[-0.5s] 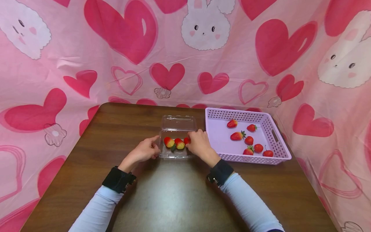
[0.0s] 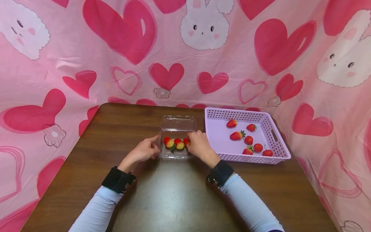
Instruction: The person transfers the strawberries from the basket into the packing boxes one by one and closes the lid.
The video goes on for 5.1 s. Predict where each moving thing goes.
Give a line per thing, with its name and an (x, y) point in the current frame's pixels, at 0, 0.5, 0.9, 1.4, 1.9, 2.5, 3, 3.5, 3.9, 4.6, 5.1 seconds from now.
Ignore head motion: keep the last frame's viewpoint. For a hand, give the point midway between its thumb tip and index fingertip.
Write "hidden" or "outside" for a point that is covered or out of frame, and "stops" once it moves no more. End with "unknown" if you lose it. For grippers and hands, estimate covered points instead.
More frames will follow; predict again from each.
right hand: (187, 144) (185, 143) (185, 140) (188, 137) (200, 133) (214, 133) (220, 137) (226, 138) (229, 140) (240, 146) (244, 148)

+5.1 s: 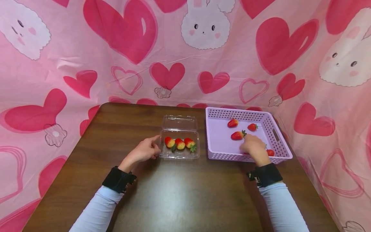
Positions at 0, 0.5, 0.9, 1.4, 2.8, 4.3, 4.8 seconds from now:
red strawberry with green leaves: hidden hidden hidden hidden (240, 146) (230, 136) (228, 135)
right hand: (245, 148) (243, 149) (242, 149) (242, 151) (235, 147) (228, 137) (226, 135)

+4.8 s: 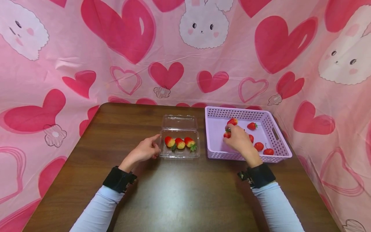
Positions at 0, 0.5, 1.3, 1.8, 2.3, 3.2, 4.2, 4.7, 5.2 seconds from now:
red strawberry with green leaves: (227, 135) (224, 133) (219, 132) (215, 132) (212, 132) (202, 136) (191, 142) (188, 146) (185, 148)
right hand: (225, 134) (222, 133) (217, 132) (212, 132) (208, 132) (198, 136) (186, 144) (183, 148) (181, 151)

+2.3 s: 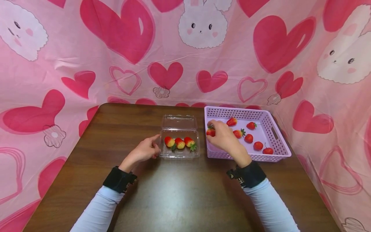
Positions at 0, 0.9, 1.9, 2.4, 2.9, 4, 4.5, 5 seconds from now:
red strawberry with green leaves: (211, 132) (201, 135) (190, 142) (188, 146) (185, 148) (184, 152) stops
right hand: (208, 132) (197, 136) (186, 143) (182, 148) (181, 150) (185, 154) stops

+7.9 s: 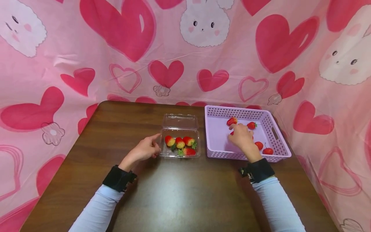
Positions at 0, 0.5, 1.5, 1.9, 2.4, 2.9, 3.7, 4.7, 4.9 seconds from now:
small red strawberry: hidden hidden hidden hidden hidden (246, 135) (242, 134) (231, 132) (228, 131)
right hand: (231, 132) (239, 134) (245, 140) (245, 140) (245, 141) (246, 140) (242, 137) (231, 132) (228, 132)

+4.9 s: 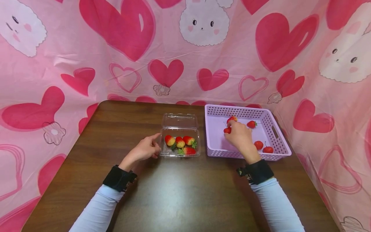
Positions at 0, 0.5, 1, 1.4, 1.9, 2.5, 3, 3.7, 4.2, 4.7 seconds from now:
small red strawberry: (228, 130) (222, 129) (216, 128) (211, 129) (203, 133) (196, 138) (189, 141) (182, 147) (178, 148) (177, 148)
right hand: (228, 131) (221, 130) (215, 128) (209, 129) (200, 134) (192, 139) (186, 143) (178, 149) (174, 149) (172, 149)

